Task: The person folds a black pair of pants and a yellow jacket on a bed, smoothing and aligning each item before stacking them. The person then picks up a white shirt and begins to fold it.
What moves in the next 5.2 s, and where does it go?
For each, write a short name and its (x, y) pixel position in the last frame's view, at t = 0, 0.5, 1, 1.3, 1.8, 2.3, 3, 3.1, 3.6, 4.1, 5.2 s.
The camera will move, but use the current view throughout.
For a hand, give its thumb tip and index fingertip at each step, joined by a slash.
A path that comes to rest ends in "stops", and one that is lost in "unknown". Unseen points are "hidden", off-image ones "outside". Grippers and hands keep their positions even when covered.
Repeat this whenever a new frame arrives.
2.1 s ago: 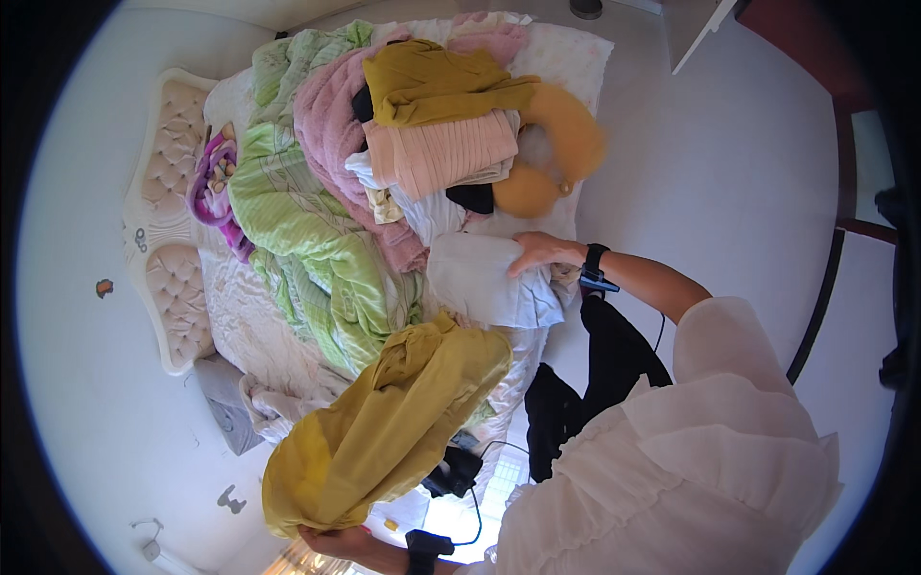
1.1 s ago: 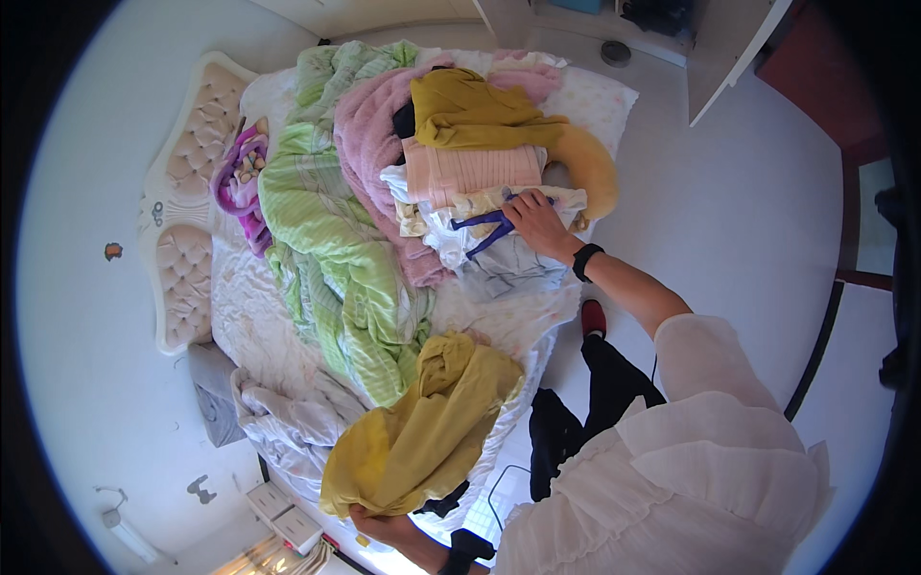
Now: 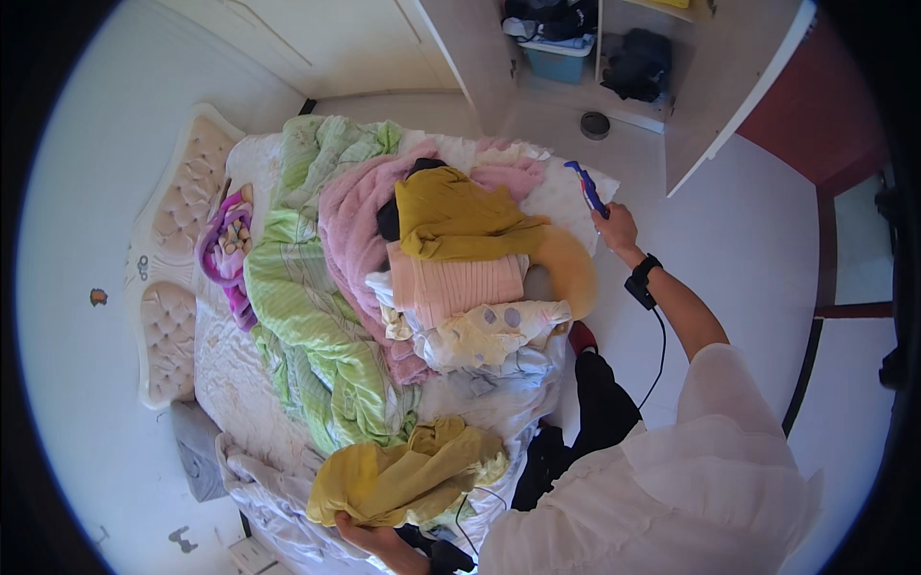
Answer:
yellow hooded jacket: (403, 474) (387, 477) (331, 540) (312, 531) (277, 514) (281, 529) (453, 432) (445, 451) (502, 496) (567, 538) outside
blue patterned fabric strip: (590, 191) (556, 191) stops
left hand: (339, 511)/(343, 491) (327, 556)/(319, 538) outside outside (250, 560)/(242, 554) outside (506, 516)/(499, 501) (484, 509)/(470, 489) (417, 511)/(412, 480) outside outside
right hand: (593, 213)/(603, 216) (561, 220)/(563, 216) (402, 440)/(377, 419) (336, 374)/(331, 363) (234, 300)/(216, 289) (248, 200)/(222, 195) (476, 297)/(454, 276) (471, 342)/(442, 318) (587, 364)/(478, 331) (756, 229)/(689, 229) unknown

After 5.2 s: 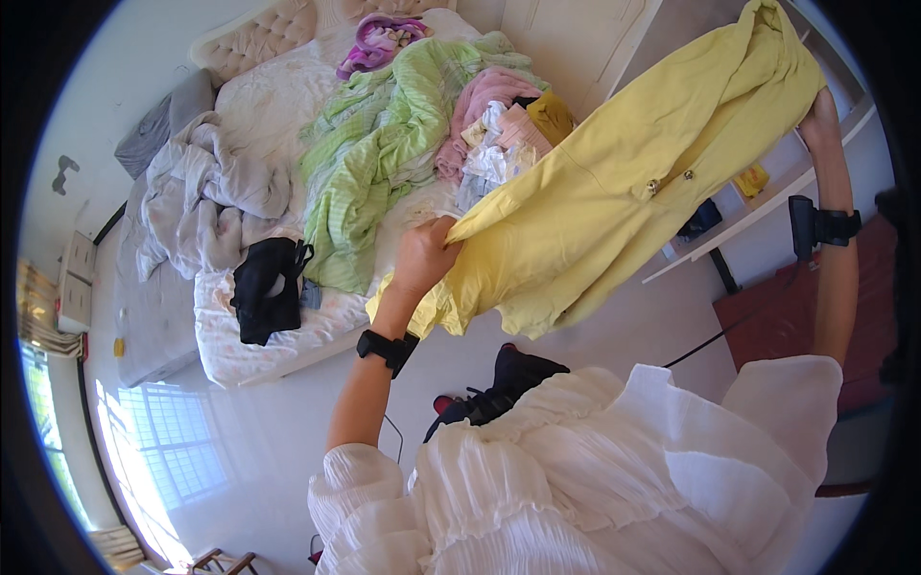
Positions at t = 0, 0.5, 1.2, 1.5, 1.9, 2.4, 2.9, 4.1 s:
yellow hooded jacket: (604, 216) (514, 188) (420, 204) (426, 224) (434, 239) (420, 222) (417, 232) (392, 227)
left hand: (465, 232)/(454, 223) (323, 287)/(318, 289) (277, 237)/(275, 243) (294, 288)/(293, 297) (289, 294)/(299, 306) (293, 282)/(301, 294) (275, 277)/(283, 275) (198, 221)/(209, 225)
right hand: (808, 62)/(790, 53) (625, 17)/(612, 13) (460, 79)/(458, 78) (465, 118)/(472, 122) (485, 166)/(488, 172) (506, 240)/(509, 247) (532, 275)/(533, 284) (519, 273)/(521, 274)

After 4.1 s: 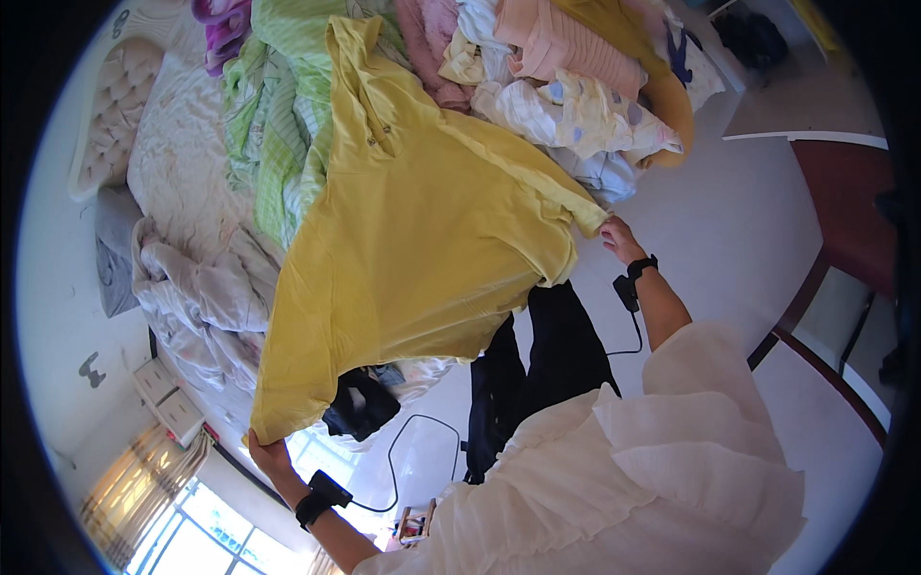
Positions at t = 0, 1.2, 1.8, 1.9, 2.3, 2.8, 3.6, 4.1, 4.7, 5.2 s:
yellow hooded jacket: (417, 237) (426, 197) (441, 200) (441, 200) (446, 207) (433, 227) (459, 236) (470, 222) (429, 222) (433, 221)
left hand: (248, 428)/(254, 414) (244, 386)/(247, 377) (378, 354)/(385, 353) (425, 341)/(430, 339) (440, 327)/(427, 330) (425, 372)/(427, 370) (456, 380)/(456, 379) (465, 388)/(467, 387) (338, 292)/(333, 287) (346, 184)/(332, 178)
right hand: (600, 225)/(600, 215) (724, 40)/(722, 38) (629, 162)/(630, 160) (593, 222)/(594, 217) (554, 230)/(547, 214) (605, 230)/(602, 227) (637, 303)/(631, 297) (636, 302)/(631, 295) (505, 168)/(507, 162) (466, 123)/(462, 111)

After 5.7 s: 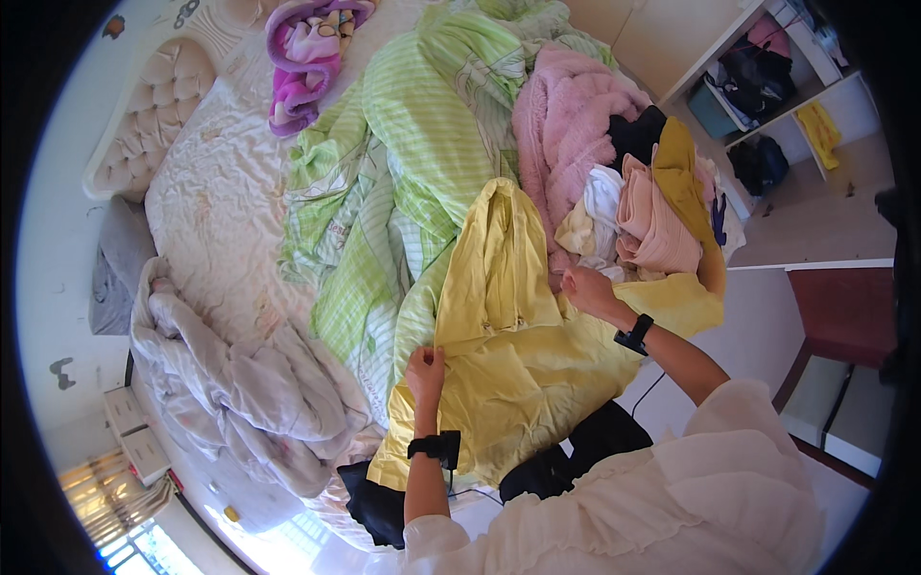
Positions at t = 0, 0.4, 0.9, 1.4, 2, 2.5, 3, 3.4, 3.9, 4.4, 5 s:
yellow hooded jacket: (515, 367) (531, 363) (528, 347) (554, 386) (522, 361) (523, 358) (515, 364) (523, 363) (543, 414) (565, 481) (575, 499)
left hand: (439, 348)/(435, 356) (493, 294)/(490, 283) (515, 323)/(510, 302) (526, 346)/(508, 314) (460, 278)/(450, 256) (453, 334)/(436, 316) (437, 330)/(433, 328) (431, 340)/(431, 344) (446, 418)/(448, 426) (477, 515)/(479, 518) (535, 548)/(521, 539)
right hand: (564, 280)/(569, 280) (513, 204)/(518, 195) (534, 411)/(530, 405) (541, 291)/(546, 257) (516, 171)/(516, 179) (563, 281)/(561, 273) (572, 303)/(570, 294) (593, 285)/(597, 292) (642, 327)/(639, 340) (666, 406)/(665, 414) (677, 434)/(682, 428)

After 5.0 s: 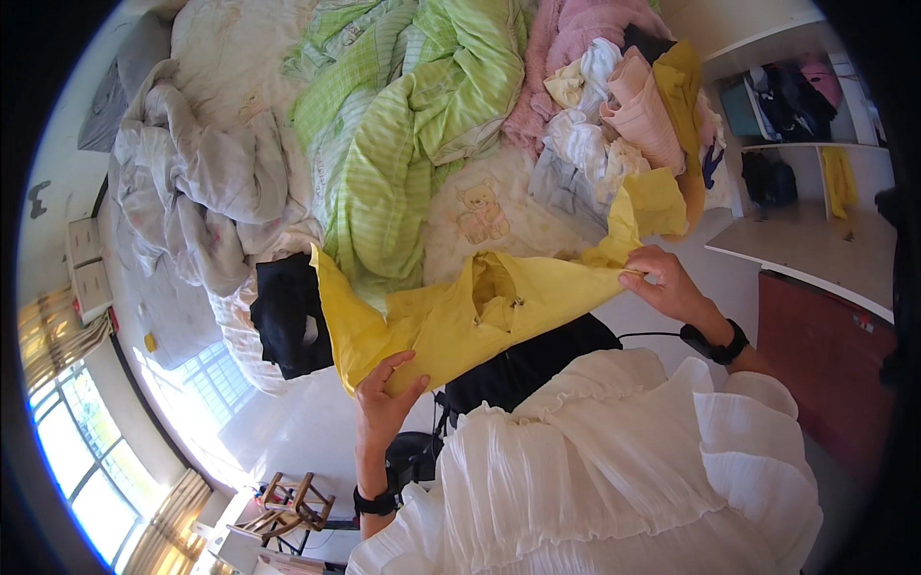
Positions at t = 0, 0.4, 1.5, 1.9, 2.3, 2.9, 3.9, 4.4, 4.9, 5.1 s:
yellow hooded jacket: (489, 316) (491, 311) (504, 318) (508, 342) (518, 353) (533, 359) (536, 514) (408, 255) (393, 187) (379, 191)
left hand: (423, 375)/(411, 355) (418, 385)/(412, 362) (384, 371)/(373, 355) (377, 385)/(367, 376) (377, 408)/(365, 394) (309, 387)/(299, 370) (306, 527)/(280, 514) (303, 244)/(294, 248) (319, 160)/(312, 165) (308, 168)/(307, 170)
right hand: (624, 280)/(631, 279) (624, 277)/(609, 268) (628, 211)/(616, 204) (634, 214)/(619, 205) (657, 229)/(644, 224) (680, 136)/(671, 116) (810, 312)/(815, 298) (508, 93)/(517, 89) (442, 68)/(452, 62) (439, 63)/(442, 51)

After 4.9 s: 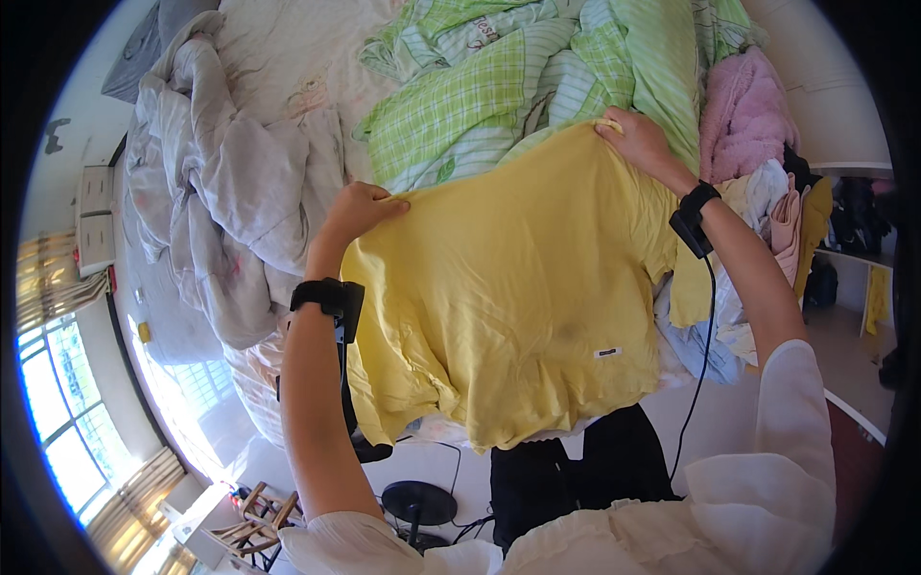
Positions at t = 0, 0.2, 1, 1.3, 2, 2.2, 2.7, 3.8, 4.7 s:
yellow hooded jacket: (518, 287) (504, 292) (505, 320) (519, 348) (548, 311) (552, 298) (565, 283) (541, 296) (534, 285)
left hand: (404, 208)/(389, 209) (385, 216)/(379, 212) (357, 393)/(357, 393) (465, 426)/(462, 412) (531, 331)/(522, 306) (437, 273)/(439, 225) (392, 215)/(391, 218) (491, 392)/(439, 378) (438, 396)/(436, 388)
right hand: (599, 127)/(609, 122) (605, 123)/(611, 107) (404, 240)/(420, 229) (391, 218)/(401, 235) (551, 237)/(541, 214) (605, 299)/(594, 272) (633, 338)/(638, 344) (649, 339)/(629, 317) (570, 345)/(573, 346)

